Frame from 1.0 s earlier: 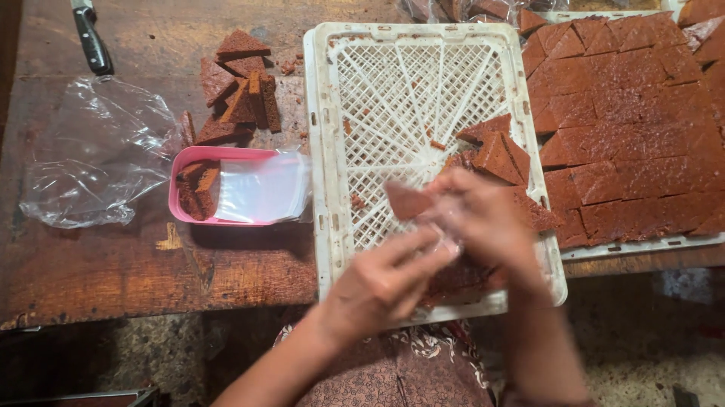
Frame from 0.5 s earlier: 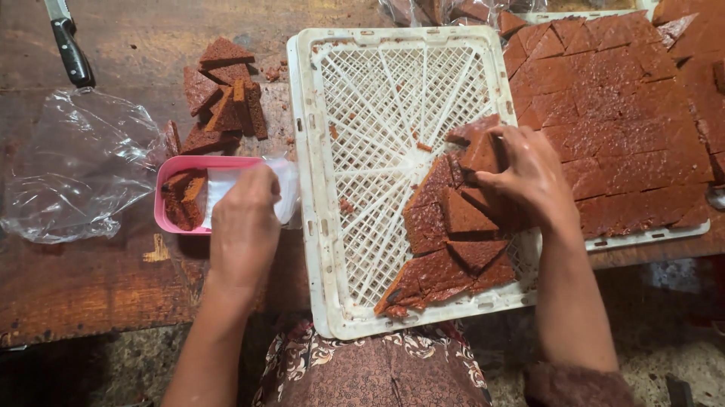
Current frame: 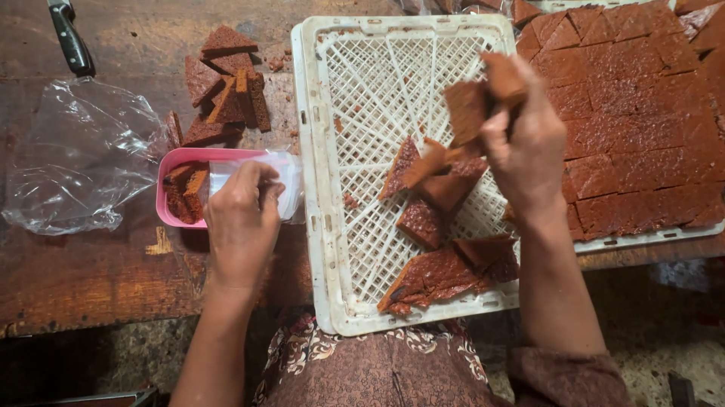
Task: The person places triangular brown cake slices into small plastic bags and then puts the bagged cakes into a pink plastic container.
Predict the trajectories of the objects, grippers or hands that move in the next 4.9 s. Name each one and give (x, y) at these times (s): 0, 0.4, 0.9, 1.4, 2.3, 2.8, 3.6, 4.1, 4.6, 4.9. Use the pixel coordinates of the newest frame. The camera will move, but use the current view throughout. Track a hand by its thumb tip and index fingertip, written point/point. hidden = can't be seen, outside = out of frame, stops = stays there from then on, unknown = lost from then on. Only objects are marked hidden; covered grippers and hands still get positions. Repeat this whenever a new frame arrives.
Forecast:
triangular brown cake slice: (504, 79) (390, 183) (454, 216) (409, 187) hidden hidden hidden hidden hidden hidden
small clear plastic bag: hidden (264, 186) (302, 141) (414, 193) hidden hidden hidden hidden hidden hidden
triangular brown cake slice: hidden hidden hidden hidden (446, 153) (400, 221) hidden hidden hidden hidden
small clear plastic bag: hidden hidden hidden hidden (274, 175) (339, 188) hidden hidden hidden hidden
triangular brown cake slice: (464, 110) (480, 120) (480, 120) (480, 120) (480, 120) (480, 120) (493, 130) (402, 217) hidden hidden
small clear plastic bag: hidden hidden hidden hidden hidden hidden (273, 182) (328, 175) hidden hidden
triangular brown cake slice: (449, 190) (450, 189) (453, 188) (445, 190) (429, 194) (443, 192) stops
left hand: (270, 191)/(276, 189) (269, 199)/(283, 182) (333, 209)/(353, 167) (434, 252)/(450, 225) (301, 190)/(309, 174) (365, 205)/(388, 178) (273, 190)/(270, 182) (354, 222)/(384, 183) (289, 189)/(279, 147) (280, 186)/(267, 187)
right hand: (493, 121)/(505, 71) (400, 202)/(400, 179) (474, 223)/(480, 170) (426, 207)/(427, 190) (452, 184)/(447, 160) (399, 235)/(399, 190) (498, 127)/(528, 96) (406, 227)/(421, 199) (678, 93)/(691, 64) (494, 220)/(529, 206)

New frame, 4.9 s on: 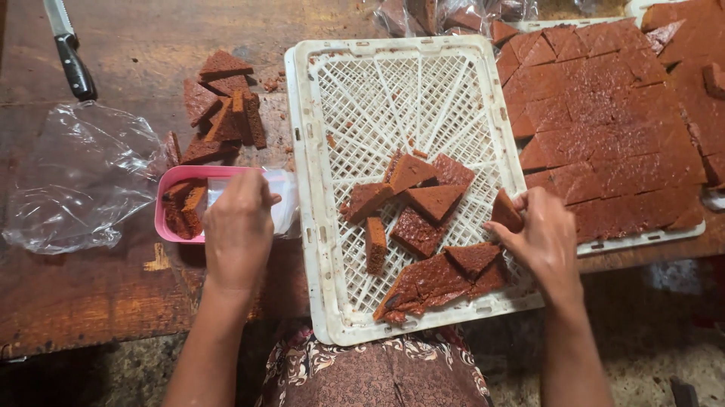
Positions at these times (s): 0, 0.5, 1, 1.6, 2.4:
triangular brown cake slice: (506, 211) (403, 238) (569, 22) hidden hidden
small clear plastic bag: (275, 194) (341, 200) (578, 24) hidden hidden
triangular brown cake slice: (410, 172) (410, 172) (410, 172) (454, 180) (356, 218)
small clear plastic bag: hidden hidden (277, 185) (278, 193) (296, 171)
left hand: (278, 197)/(266, 198) (362, 233)/(388, 197) (294, 200)/(285, 162) (271, 211)/(283, 194) (334, 228)/(341, 157)
right hand: (488, 226)/(520, 211) (405, 257)/(408, 216) (554, 76)/(551, 51) (434, 196)/(442, 165) (384, 235)/(398, 217)

